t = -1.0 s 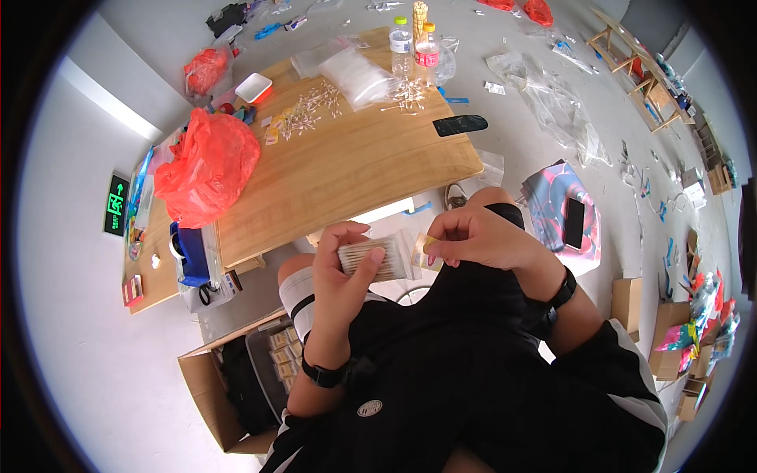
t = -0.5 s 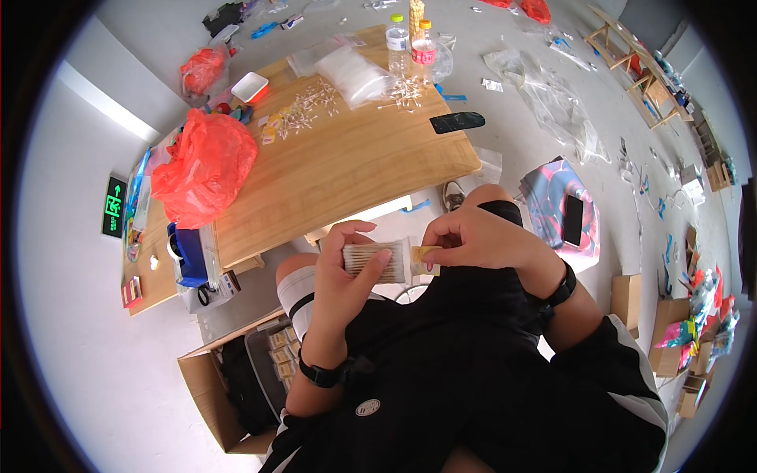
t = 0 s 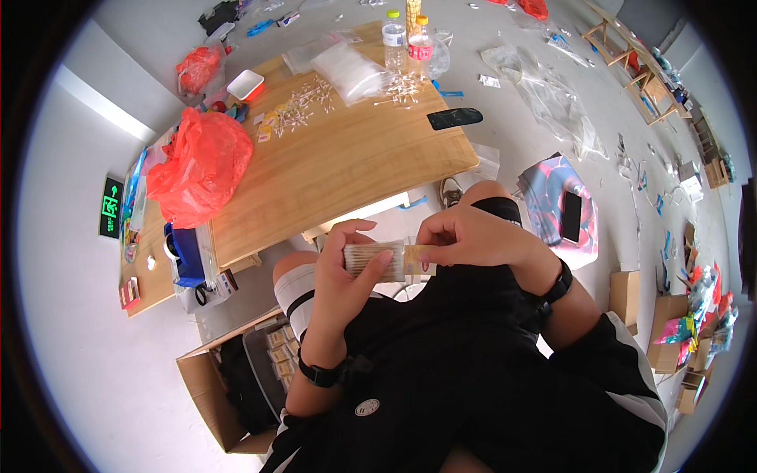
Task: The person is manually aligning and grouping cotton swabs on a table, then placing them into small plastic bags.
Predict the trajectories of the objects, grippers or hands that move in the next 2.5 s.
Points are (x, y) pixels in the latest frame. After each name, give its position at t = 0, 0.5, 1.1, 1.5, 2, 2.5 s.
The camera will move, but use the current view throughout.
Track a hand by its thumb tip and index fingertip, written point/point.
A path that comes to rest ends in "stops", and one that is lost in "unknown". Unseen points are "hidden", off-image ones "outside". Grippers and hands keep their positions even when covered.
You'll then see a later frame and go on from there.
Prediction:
clear plastic bag of cotton swabs: (375, 261) (364, 251) stops
small yellow paper label: (418, 260) (405, 247) (398, 249) (395, 246) (389, 246) (383, 246)
left hand: (385, 254)/(370, 227) (370, 244)/(336, 211) (383, 250)/(345, 212) (373, 245)/(349, 214) (360, 240)/(345, 214) (362, 239)/(345, 214)
right hand: (423, 262)/(427, 260) (405, 241)/(404, 242) stops

